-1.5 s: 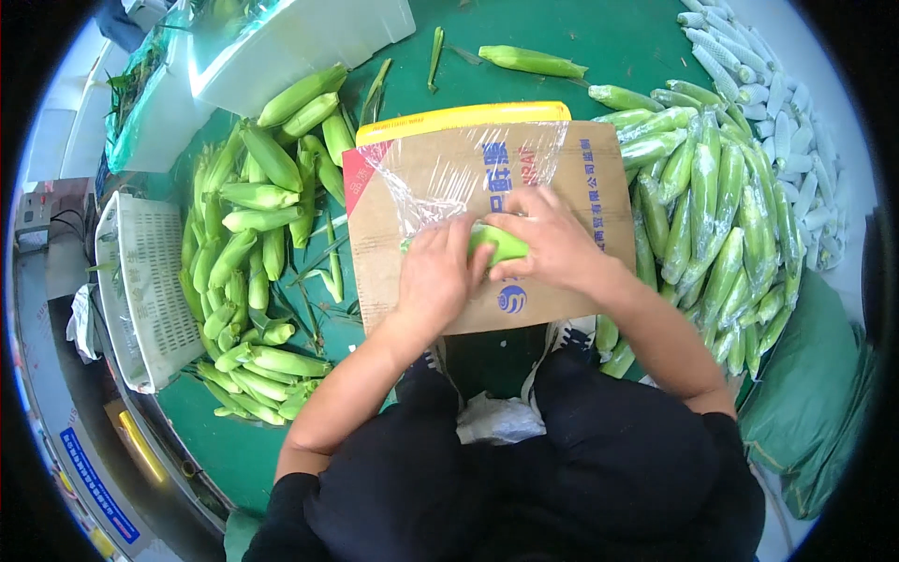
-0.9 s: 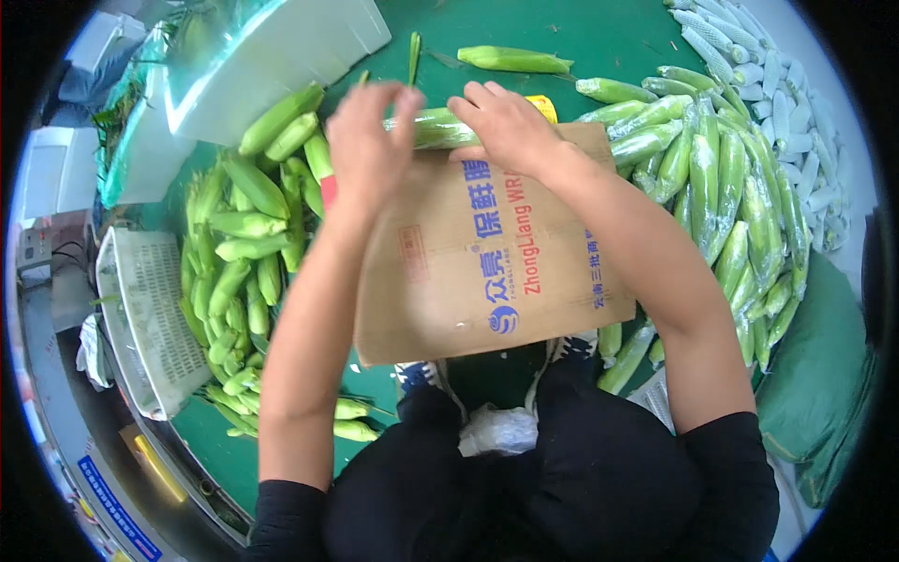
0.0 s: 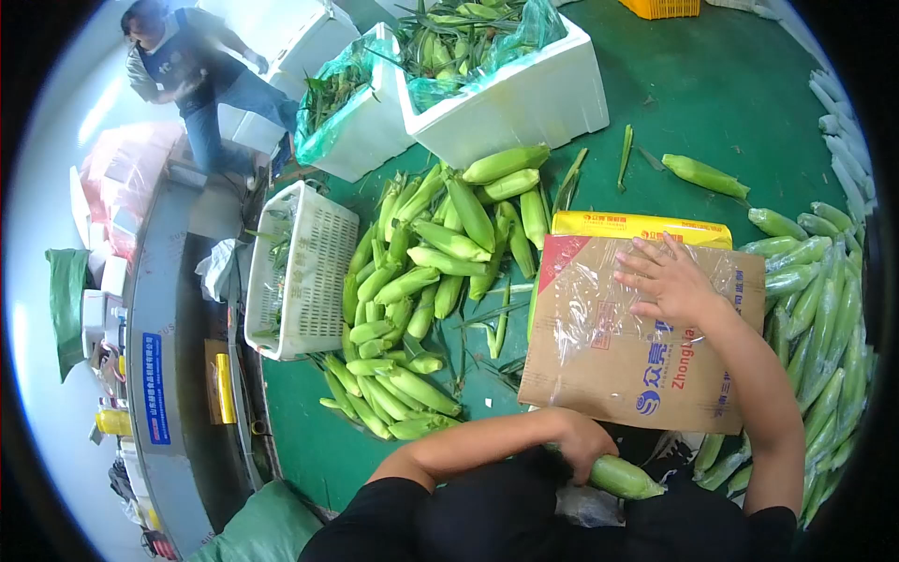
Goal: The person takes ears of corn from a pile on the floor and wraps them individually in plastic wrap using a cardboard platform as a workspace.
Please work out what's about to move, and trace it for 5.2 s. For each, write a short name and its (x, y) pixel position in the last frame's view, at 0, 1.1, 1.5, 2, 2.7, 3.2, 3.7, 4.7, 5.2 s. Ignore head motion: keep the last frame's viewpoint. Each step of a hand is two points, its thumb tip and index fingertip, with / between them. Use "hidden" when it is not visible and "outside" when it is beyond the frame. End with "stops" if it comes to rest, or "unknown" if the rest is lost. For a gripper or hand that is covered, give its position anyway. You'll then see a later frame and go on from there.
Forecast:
green ear of corn: (612, 475) (622, 370) hidden hidden hidden hidden hidden hidden hidden
green ear of corn: (407, 284) (407, 284) (407, 284) (410, 278) (670, 294) (650, 283) (654, 343) (655, 268) (651, 352)
clear plastic wrap: (618, 292) (633, 294) (633, 294) (633, 294) (648, 283) (621, 278) (648, 278) (634, 249) (634, 281)
left hand: (574, 483)/(600, 468) (590, 337)/(591, 320) (419, 303)/(409, 287) (423, 288)/(405, 267) (646, 313)/(668, 271) (570, 316)/(574, 300) (662, 372)/(651, 325) (643, 288)/(646, 263) (631, 371)/(657, 342)
right hand: (635, 311)/(620, 277) (637, 420)/(646, 361) unknown

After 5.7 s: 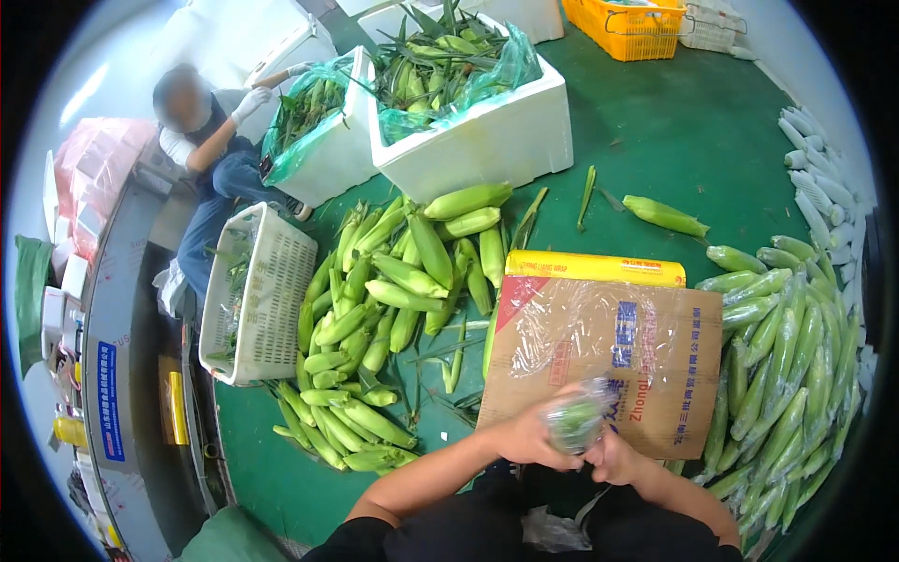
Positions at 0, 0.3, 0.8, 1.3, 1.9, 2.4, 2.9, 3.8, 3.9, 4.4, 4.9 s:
green ear of corn: (576, 420) (554, 454) (580, 433) (836, 340) hidden hidden hidden hidden hidden hidden hidden
green ear of corn: (403, 327) (403, 327) (403, 327) (403, 327) (386, 306) (614, 330) (583, 319) (600, 328) (594, 358) (608, 313) (581, 379)
clear plastic wrap: (590, 334) (590, 334) (590, 334) (590, 334) (590, 334) (606, 320) (565, 317) (591, 295) (588, 309) (603, 287) (583, 312)
left hand: (572, 476)/(598, 425) (505, 434)/(528, 448) (528, 367)/(534, 386) (395, 344)/(381, 332) (398, 330)/(379, 303) (584, 344)/(590, 309) (519, 368)/(525, 338) (606, 318)/(574, 300) (594, 374)/(570, 342) (606, 329)/(604, 287) (555, 401)/(575, 367)
right hand: (593, 474)/(576, 411) (588, 459)/(555, 464) (591, 447)/(562, 420) (825, 358)/(841, 337) (682, 352)/(694, 360) (689, 343)/(675, 329) (610, 350)/(620, 310) (607, 354)/(624, 316) (607, 386)/(621, 353) (663, 255)/(671, 246) (566, 336)/(546, 313)

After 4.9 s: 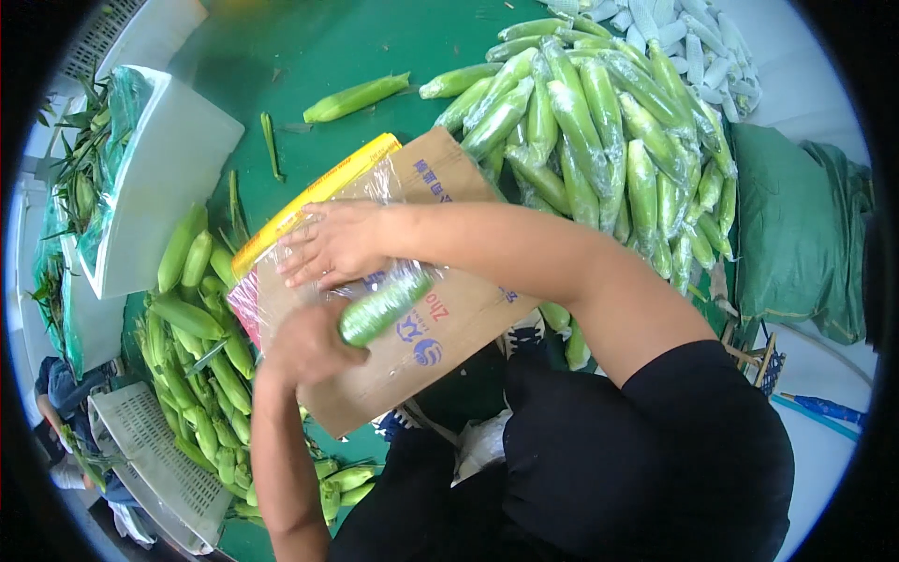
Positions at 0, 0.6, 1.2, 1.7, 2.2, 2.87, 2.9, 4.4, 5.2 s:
green ear of corn: (372, 313) (319, 427) (419, 162) (611, 77) hidden hidden hidden hidden hidden
green ear of corn: (229, 382) (229, 382) (229, 382) (229, 382) (273, 424) (332, 262) (329, 263) (335, 317) (301, 439)
clear plastic wrap: (337, 246) (340, 260) (340, 260) (340, 260) (340, 260) (329, 223) (327, 221) (323, 251) (343, 277)
left hand: (360, 358)/(356, 309) (381, 450)/(316, 370) (307, 357)/(267, 330) (250, 408)/(231, 403) (267, 416)/(279, 412) (337, 289)/(317, 249) (337, 287)/(318, 247) (338, 335)/(319, 292) (401, 467)/(390, 408)
right hand: (324, 290)/(293, 285) (389, 428)/(340, 376) (431, 192)/(425, 141) (599, 84)/(597, 67) (456, 210)/(473, 209) (364, 269)/(357, 238) (357, 276)/(346, 243) (362, 321)/(368, 279) (407, 379)/(340, 355)

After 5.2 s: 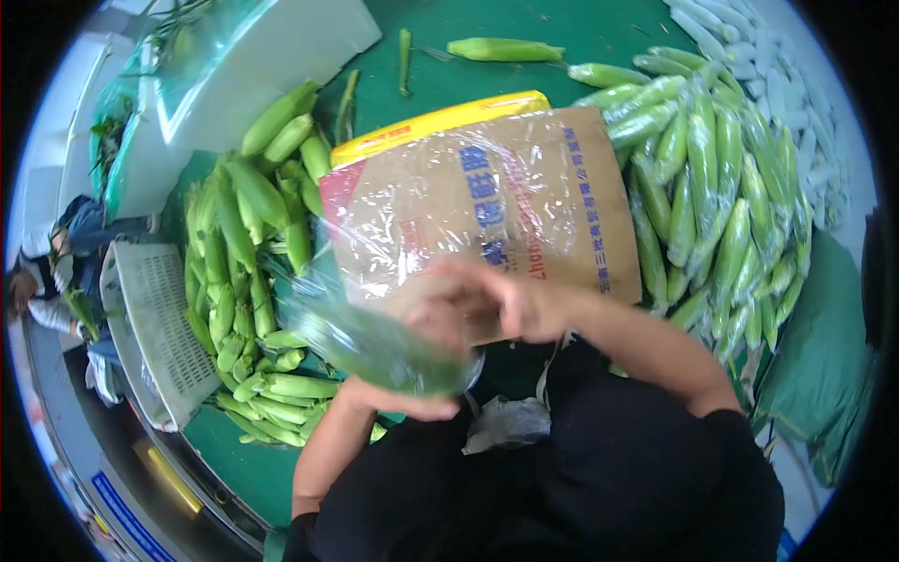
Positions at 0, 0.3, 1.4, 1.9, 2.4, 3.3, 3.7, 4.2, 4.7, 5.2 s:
green ear of corn: (377, 348) (411, 347) hidden hidden hidden hidden hidden hidden hidden hidden
green ear of corn: (287, 339) (293, 342) (304, 347) (472, 188) (443, 196) (468, 208) (500, 254) (489, 163) (486, 439) (428, 319)
clear plastic wrap: (449, 204) (449, 204) (449, 204) (469, 185) (431, 202) (450, 165) (465, 190) (471, 142) (447, 195) (455, 182)
left hand: (451, 414)/(466, 350) (335, 384)/(344, 319) (305, 374)/(287, 344) (455, 219)/(458, 165) (389, 282)/(369, 240) (488, 158)/(473, 172) (513, 256)/(476, 220) (463, 191)/(460, 147) (454, 442)/(492, 413) (365, 278)/(374, 256)
right hand: (516, 321)/(430, 280) (475, 358)/(448, 356) (604, 186)/(609, 178) (571, 185)/(562, 194) (488, 219)/(481, 171) (514, 198)/(508, 150) (525, 255)/(505, 201) (502, 66)/(483, 52) (425, 207)/(397, 182) (473, 347)/(475, 381)

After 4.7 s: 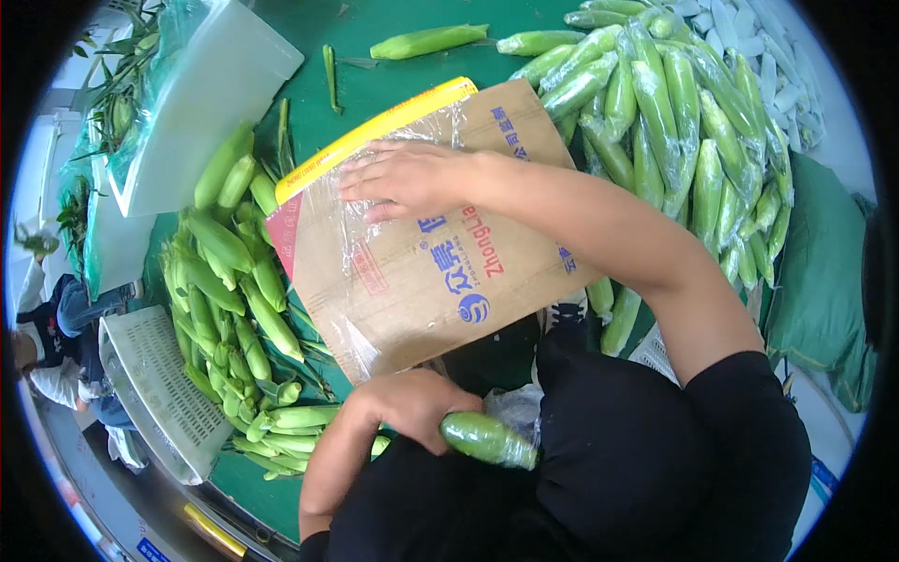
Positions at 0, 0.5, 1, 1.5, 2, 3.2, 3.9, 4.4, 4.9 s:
green ear of corn: (480, 437) (391, 333) (478, 333) (742, 76) hidden hidden hidden hidden hidden
green ear of corn: (271, 320) (271, 320) (271, 320) (264, 293) (224, 329) (369, 173) (346, 163) (418, 248) (480, 414)
clear plastic wrap: (393, 204) (395, 190) (395, 190) (395, 190) (388, 195) (371, 197) (371, 146) (383, 205) (394, 217)
left hand: (443, 448)/(478, 412) (310, 311)/(320, 285) (451, 340)/(428, 285) (295, 305)/(264, 313) (261, 334)/(230, 338) (315, 263)/(313, 259) (325, 97)/(294, 92) (405, 278)/(404, 227) (462, 449)/(482, 411)
right hand: (372, 221)/(341, 201) (441, 354)/(454, 385) (483, 373)/(435, 318) (738, 98)/(739, 63) (468, 160)/(504, 160) (444, 195)/(429, 139) (398, 190)/(380, 128) (383, 194)/(375, 168) (389, 234)/(349, 207)

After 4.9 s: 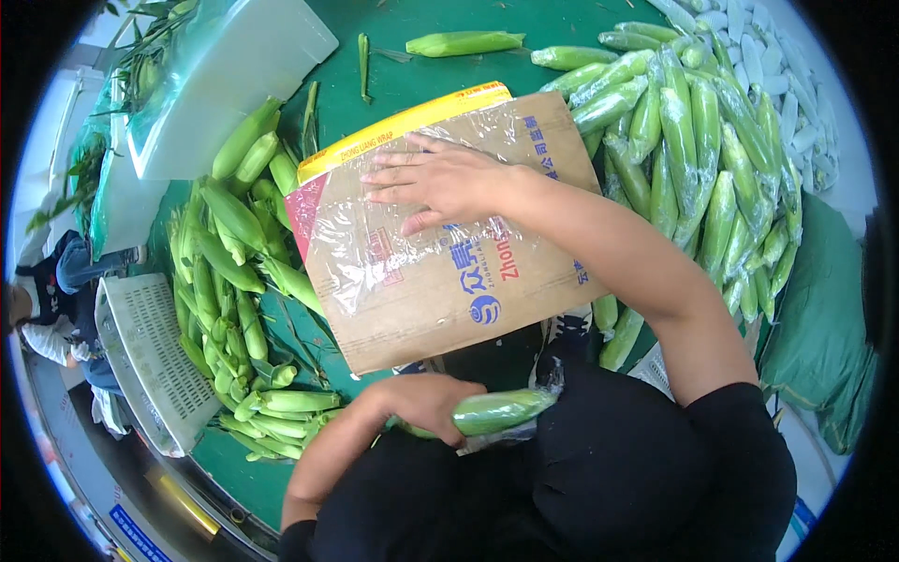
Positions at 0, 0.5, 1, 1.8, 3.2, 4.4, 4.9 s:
green ear of corn: (480, 413) (403, 316) (633, 61) hidden hidden hidden hidden
green ear of corn: (292, 282) hidden hidden (331, 183) (449, 184) (397, 148) (425, 249)
clear plastic wrap: (414, 211) (437, 203) (437, 203) (446, 194) (435, 174) (401, 138) (415, 171)
left hand: (456, 447)/(479, 412) (256, 340)/(275, 268) (253, 291)/(258, 280) (346, 232)/(304, 188) (334, 268)/(304, 262) (381, 84)/(349, 57) (408, 267)/(408, 223)
right hand: (408, 227)/(372, 195) (468, 319)/(447, 338) (633, 119)/(648, 87) (535, 182)/(564, 187) (504, 203)/(481, 152) (436, 176)/(426, 110) (401, 238)/(430, 220)

